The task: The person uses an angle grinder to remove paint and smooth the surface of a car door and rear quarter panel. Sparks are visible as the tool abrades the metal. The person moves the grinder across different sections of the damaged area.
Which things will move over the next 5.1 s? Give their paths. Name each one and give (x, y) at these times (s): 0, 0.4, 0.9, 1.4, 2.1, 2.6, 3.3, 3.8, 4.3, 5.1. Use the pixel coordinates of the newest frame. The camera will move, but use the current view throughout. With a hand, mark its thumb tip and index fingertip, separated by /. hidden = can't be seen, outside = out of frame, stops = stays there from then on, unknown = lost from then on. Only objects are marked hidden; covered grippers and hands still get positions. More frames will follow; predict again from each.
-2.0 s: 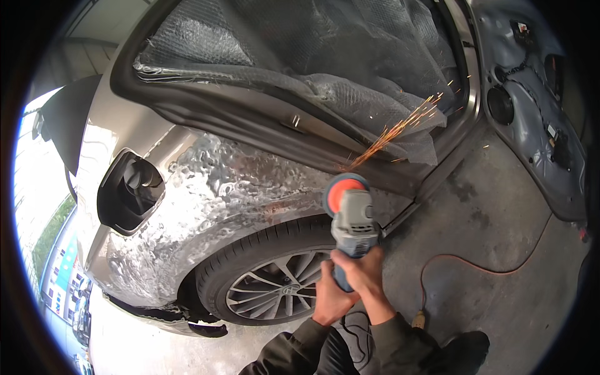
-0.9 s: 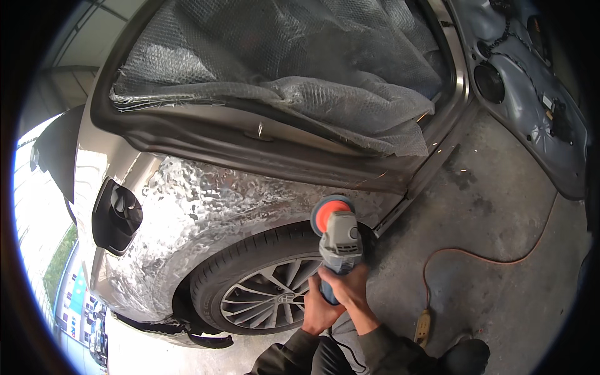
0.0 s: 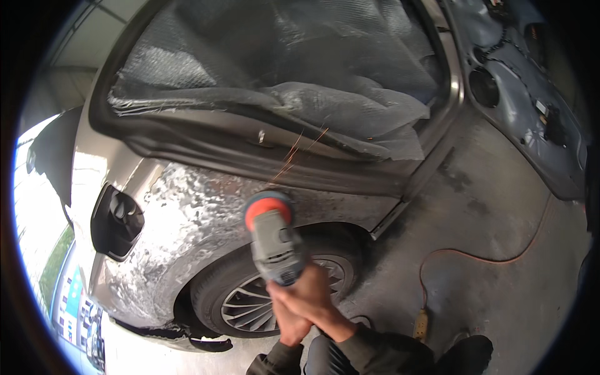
angle grinder with orange disc: (276, 242) (363, 238) (348, 242) (332, 249) (338, 250) (336, 249) (331, 245) (331, 247) (339, 250) (300, 254)
left hand: (322, 296)/(292, 275) (366, 291)/(341, 271) (356, 296)/(327, 276) (349, 302)/(319, 285) (352, 306)/(322, 286) (350, 305)/(320, 286) (349, 304)/(318, 284) (349, 304)/(318, 285) (352, 308)/(323, 287) (332, 312)/(301, 293)
right hand: (270, 280)/(286, 253) (344, 256)/(349, 253) (329, 268)/(334, 261) (316, 276)/(324, 266) (320, 277)/(327, 270) (317, 278)/(325, 268) (315, 273)/(322, 268) (314, 273)/(324, 268) (321, 276)/(329, 271) (283, 289)/(295, 276)

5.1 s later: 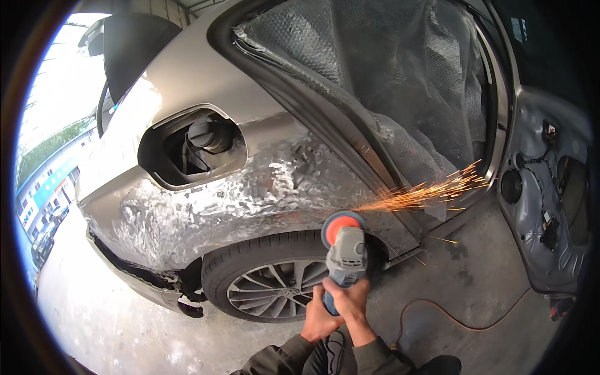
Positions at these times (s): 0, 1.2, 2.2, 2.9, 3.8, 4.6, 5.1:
angle grinder with orange disc: (346, 255) (418, 308) hidden hidden hidden hidden hidden
rear car door: (548, 183) (548, 183) (548, 183) (548, 183) hidden (391, 79) (391, 79)
left hand: (351, 312)/(327, 289) (412, 357)/(387, 341) unknown
right hand: (326, 278)/(335, 272) (396, 328)/(402, 317) unknown

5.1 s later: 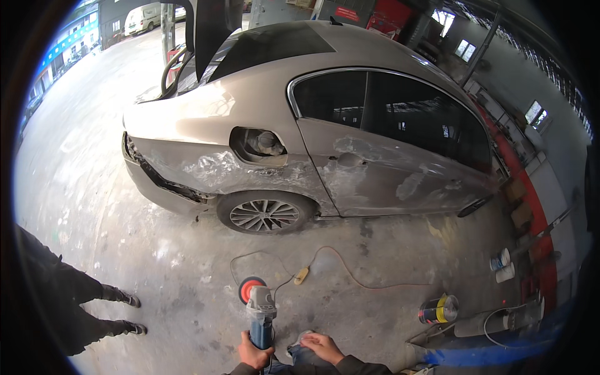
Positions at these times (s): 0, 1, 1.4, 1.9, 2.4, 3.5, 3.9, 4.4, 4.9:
angle grinder with orange disc: (260, 307) (307, 279) (290, 279) (298, 273) (344, 237) (349, 177) (343, 172) (340, 176) (347, 177)
left hand: (272, 347)/(249, 333) (332, 306)/(306, 300) (322, 311)/(293, 306) (328, 303)/(299, 299) (359, 258)/(338, 248) (364, 202)/(346, 197) (358, 199)/(344, 194) (356, 201)/(341, 196) (361, 203)/(349, 195)
right hand: (303, 340)/(300, 338) (340, 176)/(334, 173) (329, 173)/(331, 169) (324, 165)/(328, 164) (365, 257)/(356, 255) (346, 192)/(346, 188) (342, 183)/(346, 181) (340, 185)/(345, 182) (345, 187)/(350, 187)

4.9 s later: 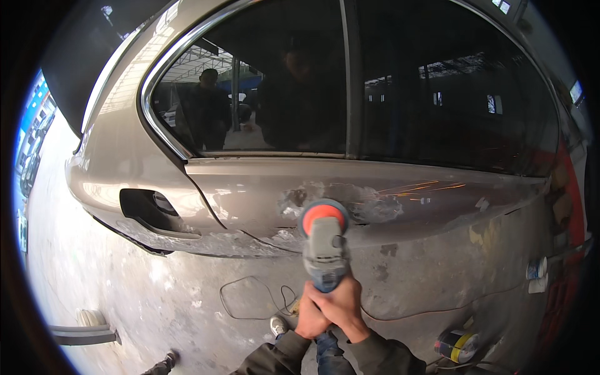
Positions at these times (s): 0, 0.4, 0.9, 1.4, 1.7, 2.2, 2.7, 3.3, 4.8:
angle grinder with orange disc: (325, 247) (326, 242) (350, 241) (335, 243) (346, 250) (331, 248) (316, 249) (347, 247) (344, 244)
left hand: (343, 304)/(326, 282) (346, 302)/(327, 281) (351, 302)/(332, 281) (343, 303)/(325, 279) (342, 307)/(325, 283) (341, 305)/(326, 284) (331, 307)/(314, 286) (352, 305)/(335, 282) (352, 304)/(330, 279)
right hand: (310, 282)/(328, 270) (312, 280)/(332, 262) (323, 277)/(341, 262) (312, 277)/(329, 269) (318, 281)/(331, 272) (313, 282)/(332, 269) (299, 285)/(318, 266) (329, 278)/(340, 269) (322, 281)/(337, 263)

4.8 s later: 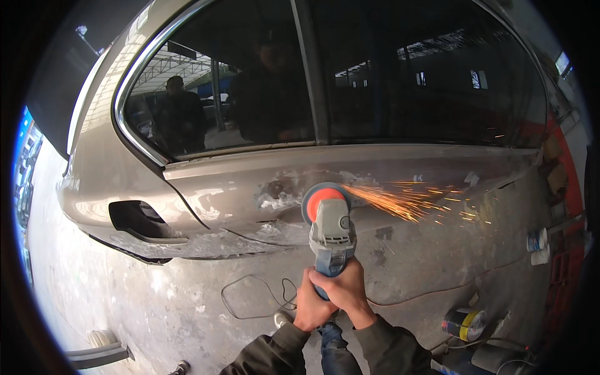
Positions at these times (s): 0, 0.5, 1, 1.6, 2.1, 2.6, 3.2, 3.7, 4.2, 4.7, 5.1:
angle grinder with orange disc: (331, 232) (316, 231) (280, 238) (350, 240) (352, 238) (357, 234) (357, 228) (353, 232) (349, 226) (302, 236) (312, 231)
left hand: (345, 293)/(321, 269) (338, 292)/(313, 273) (309, 293)/(292, 272) (352, 297)/(336, 271) (355, 296)/(339, 272) (359, 294)/(343, 271) (365, 292)/(349, 268) (360, 293)/(344, 269) (357, 292)/(340, 267) (323, 295)/(306, 274) (331, 295)/(314, 273)
right hand: (311, 272)/(326, 252) (301, 270)/(318, 251) (272, 277)/(292, 256) (327, 271)/(342, 258) (328, 271)/(347, 254) (333, 268)/(352, 250) (338, 265)/(356, 248) (334, 266)/(350, 252) (327, 264)/(346, 246) (286, 275)/(307, 254) (296, 271)/(315, 255)

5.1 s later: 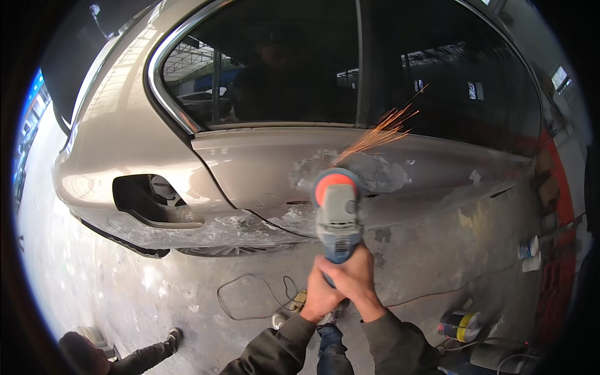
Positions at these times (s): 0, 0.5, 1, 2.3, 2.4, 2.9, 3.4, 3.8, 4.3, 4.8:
angle grinder with orange disc: (337, 217) (375, 241) (370, 222) (348, 227) (348, 226) (348, 227) (348, 227) (353, 233) (357, 230) (347, 228)
left hand: (356, 283)/(336, 261) (370, 296)/(355, 268) (369, 278)/(356, 255) (348, 280)/(335, 258) (349, 280)/(335, 258) (349, 280)/(335, 257) (349, 280)/(335, 258) (351, 284)/(339, 262) (354, 285)/(342, 260) (351, 281)/(337, 259)
right hand: (323, 257)/(340, 242) (351, 271)/(359, 262) (346, 255)/(360, 242) (325, 258)/(342, 243) (326, 257)/(343, 242) (326, 257)/(343, 242) (326, 258)/(345, 241) (329, 262)/(348, 247) (333, 260)/(351, 244) (326, 258)/(345, 243)

